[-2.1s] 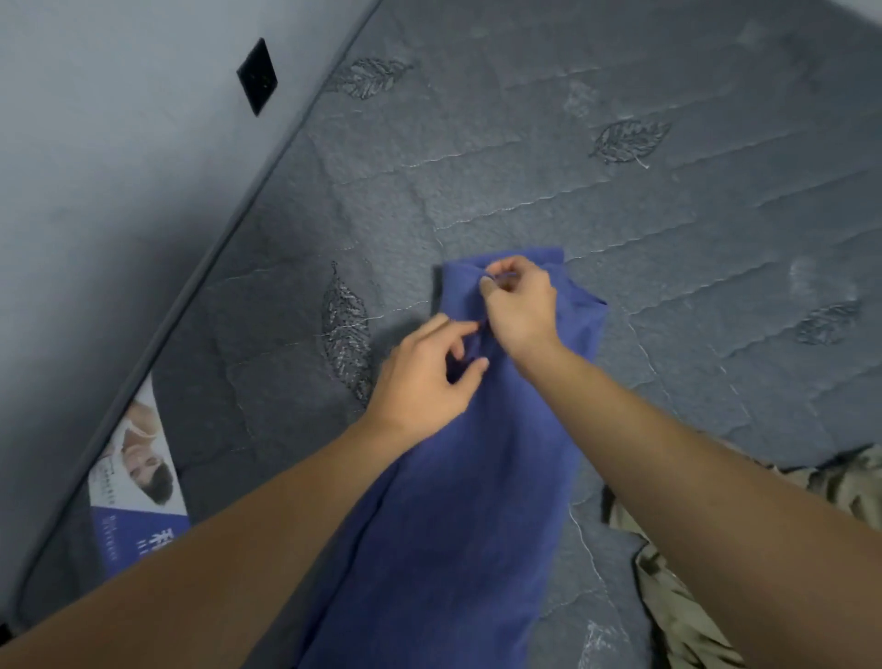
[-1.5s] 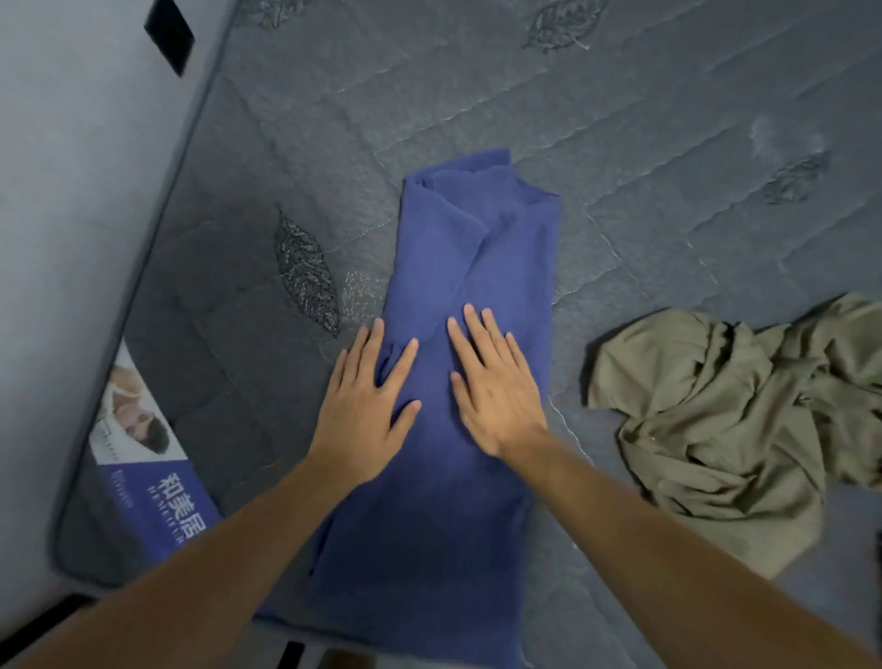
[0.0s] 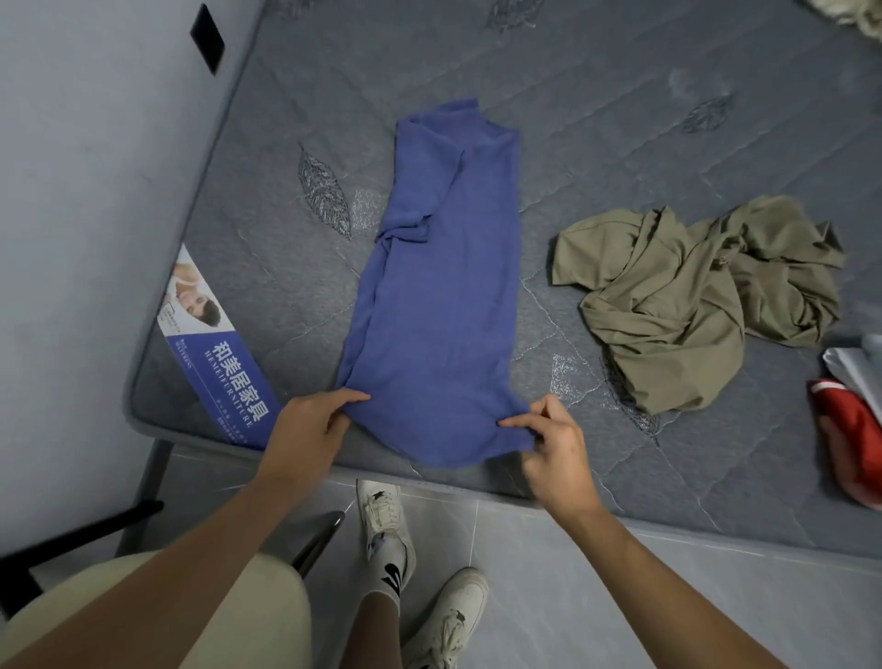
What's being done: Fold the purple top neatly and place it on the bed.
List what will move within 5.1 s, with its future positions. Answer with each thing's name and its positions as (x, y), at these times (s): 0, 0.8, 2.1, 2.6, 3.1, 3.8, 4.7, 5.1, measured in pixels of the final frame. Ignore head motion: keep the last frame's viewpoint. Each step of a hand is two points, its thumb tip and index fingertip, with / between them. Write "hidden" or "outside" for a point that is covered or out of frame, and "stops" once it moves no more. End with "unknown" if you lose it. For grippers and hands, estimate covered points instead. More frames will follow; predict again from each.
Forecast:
purple top: (444, 283) (452, 233) (449, 268) (458, 260) (454, 261) (455, 265) outside outside
left hand: (332, 419)/(362, 399) (405, 102)/(399, 85) (351, 297)/(400, 271) (400, 194)/(391, 200) (432, 231)/(425, 198) (421, 200)/(411, 202) outside outside
right hand: (530, 444)/(503, 427) (532, 148)/(545, 126) (536, 318)/(496, 282) (539, 220)/(543, 225) (487, 237)/(496, 203) (496, 212)/(506, 216) outside outside

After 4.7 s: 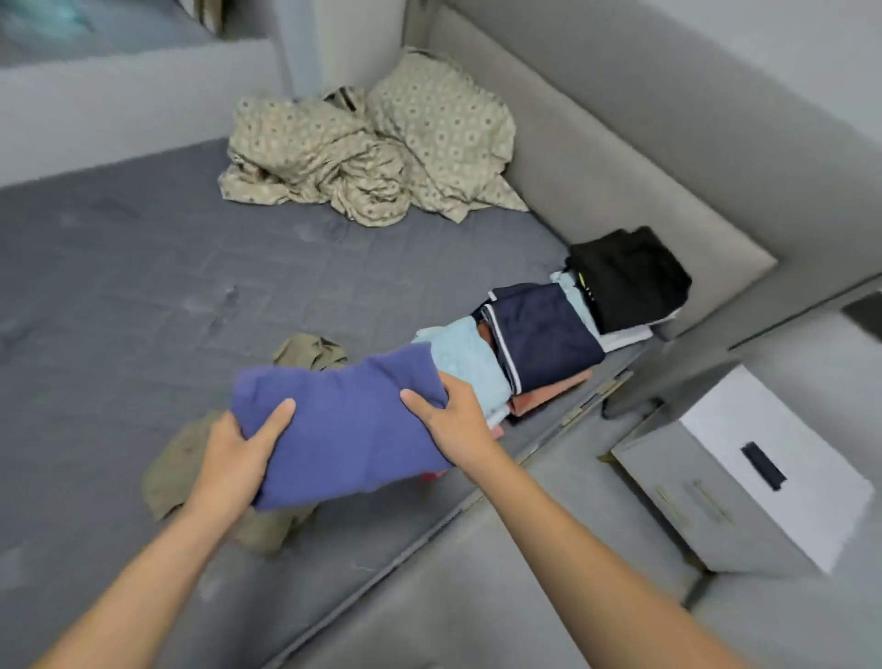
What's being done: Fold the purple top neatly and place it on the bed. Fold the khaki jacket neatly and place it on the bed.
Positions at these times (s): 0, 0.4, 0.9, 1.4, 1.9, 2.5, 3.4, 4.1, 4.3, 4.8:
purple top: (345, 425) (530, 354) (597, 301) (589, 303) (622, 283) (622, 283) hidden hidden hidden hidden
khaki hooded jacket: (220, 462) (220, 462) (220, 462) (220, 462) (220, 462) (220, 462) (265, 443) (203, 450) (214, 459) (253, 460)
left hand: (291, 407)/(287, 406) (539, 297)/(532, 297) (613, 251)/(609, 251) (613, 264)/(597, 268) (599, 258)/(576, 243) (382, 392)/(342, 370) (253, 466)/(230, 444) (87, 445)/(90, 460) (120, 455)/(109, 441) (283, 383)/(262, 376)
right hand: (406, 396)/(412, 402) (622, 305)/(624, 308) (671, 249)/(671, 253) (664, 257)/(664, 240) (638, 242)/(633, 222) (402, 363)/(386, 328) (250, 422)/(251, 401) (170, 410)/(174, 403) (194, 424)/(195, 413) (310, 373)/(313, 333)

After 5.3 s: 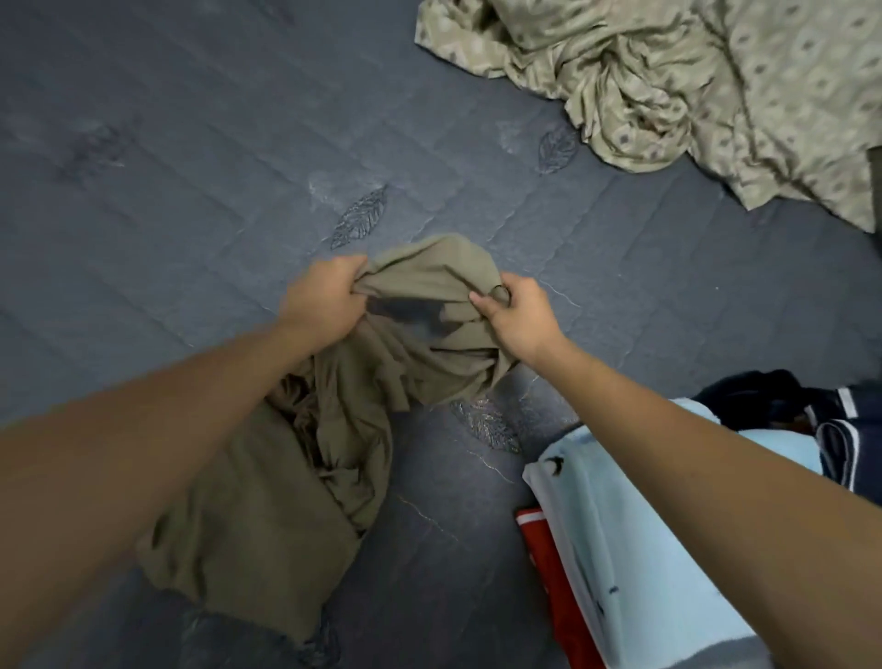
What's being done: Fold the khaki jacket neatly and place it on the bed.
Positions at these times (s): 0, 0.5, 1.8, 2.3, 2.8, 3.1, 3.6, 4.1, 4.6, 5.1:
khaki hooded jacket: (324, 435) (302, 398) (319, 424) (316, 428) (323, 384) (319, 403) (326, 409) (336, 400) (329, 391) (327, 396)
left hand: (359, 293)/(358, 292) (170, 276)/(185, 288) (243, 356)/(210, 330) (259, 357)/(233, 349) (49, 349)/(12, 350) (179, 358)/(169, 330) (264, 314)/(266, 325) (211, 248)/(218, 279) (148, 147)/(163, 182) (195, 275)/(188, 290)
right hand: (474, 296)/(478, 302) (534, 313)/(536, 322) (400, 356)/(410, 346) (333, 355)/(341, 358) (459, 287)/(468, 292) (434, 361)/(426, 314) (437, 378)/(423, 327) (427, 254)/(456, 286) (409, 147)/(420, 168) (387, 296)/(415, 291)

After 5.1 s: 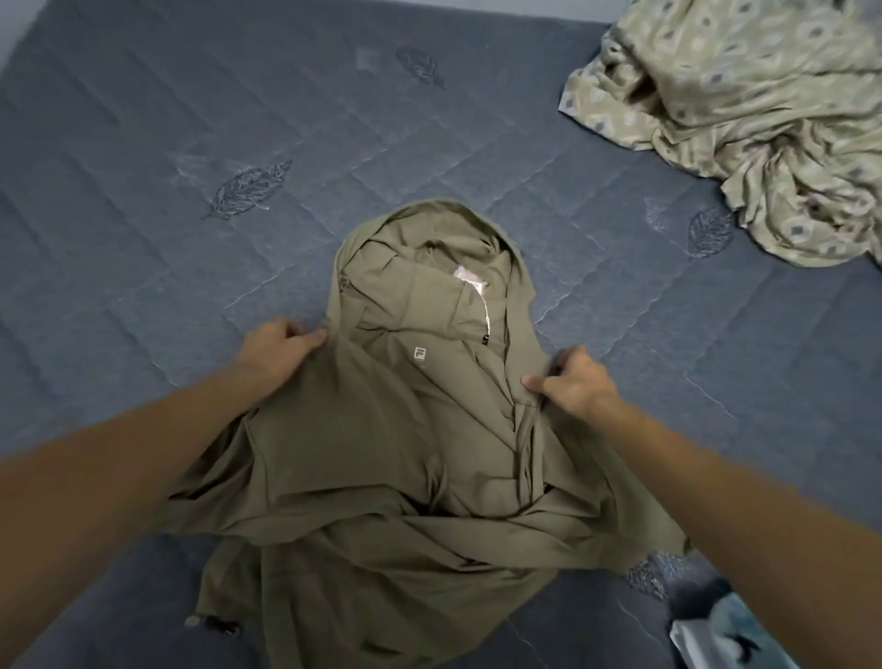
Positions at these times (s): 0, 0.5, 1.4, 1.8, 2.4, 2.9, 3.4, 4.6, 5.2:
khaki hooded jacket: (413, 462) (412, 430) (401, 446) (420, 506) (464, 596) (462, 617) (454, 585) (409, 554) (382, 625)
left hand: (325, 332)/(313, 345) (263, 265)/(267, 267) (339, 604)/(349, 553) outside/(352, 616) outside outside outside/(378, 600) (269, 532)/(275, 521) outside
right hand: (519, 380)/(549, 377) (547, 272)/(558, 272) (398, 606)/(406, 587) outside outside outside outside outside outside

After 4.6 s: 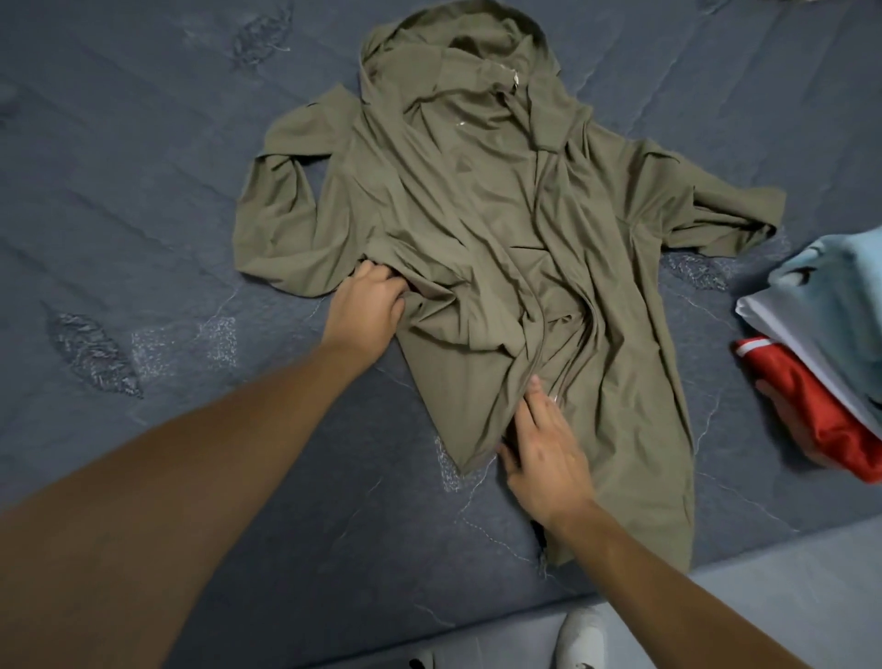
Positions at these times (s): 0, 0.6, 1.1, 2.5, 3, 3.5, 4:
khaki hooded jacket: (517, 283) (517, 313) (504, 365) (525, 363) (509, 337) (491, 296) (492, 269)
left hand: (394, 300)/(394, 297) (324, 492)/(317, 502) (334, 637)/(320, 655) (400, 605)/(367, 563) (487, 350)/(451, 301) (451, 203)/(427, 157) (424, 145)/(425, 111)
right hand: (500, 441)/(523, 380) (546, 514)/(508, 481) (619, 544)/(602, 492) (683, 535)/(696, 466) (548, 357)/(553, 294) (519, 202)/(536, 152) (493, 166)/(489, 92)

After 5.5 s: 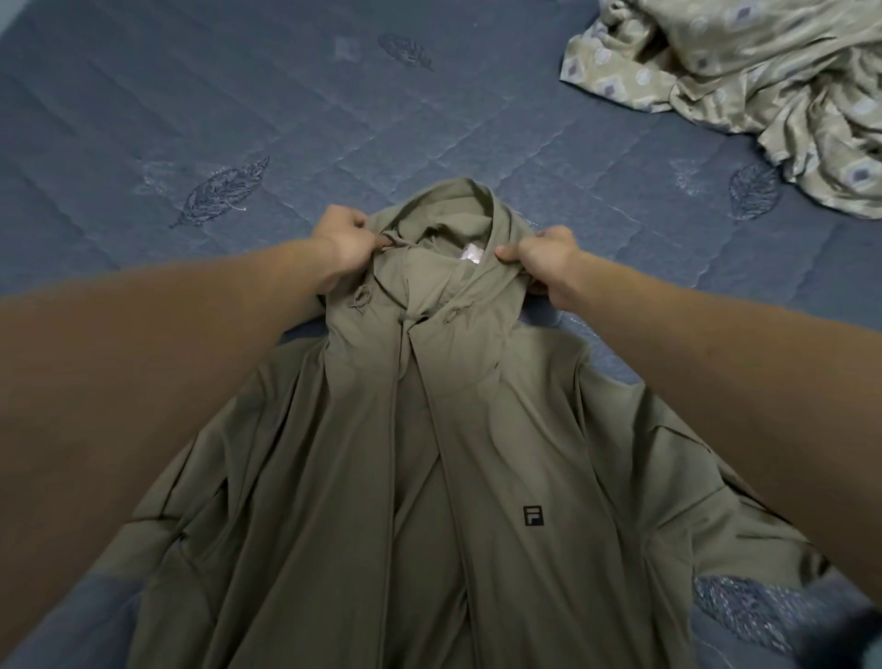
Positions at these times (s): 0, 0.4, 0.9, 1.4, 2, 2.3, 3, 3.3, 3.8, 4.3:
khaki hooded jacket: (427, 510) (422, 514) (419, 599) (429, 586) (447, 613) (483, 610) (547, 562) (581, 594) (625, 594) (736, 614)
left hand: (382, 240)/(379, 242) (363, 217)/(375, 221) (279, 412)/(311, 401) (410, 404)/(405, 338) (615, 403)/(612, 352) (588, 364)/(597, 352) (641, 345)/(630, 348) (785, 435)/(763, 442) (781, 458)/(793, 460) (881, 352)/(880, 355)
right hand: (492, 253)/(509, 251) (515, 225)/(495, 232) (560, 426)/(518, 402) (468, 399)/(475, 337) (692, 441)/(707, 419) (791, 447)/(805, 435) outside outside outside outside

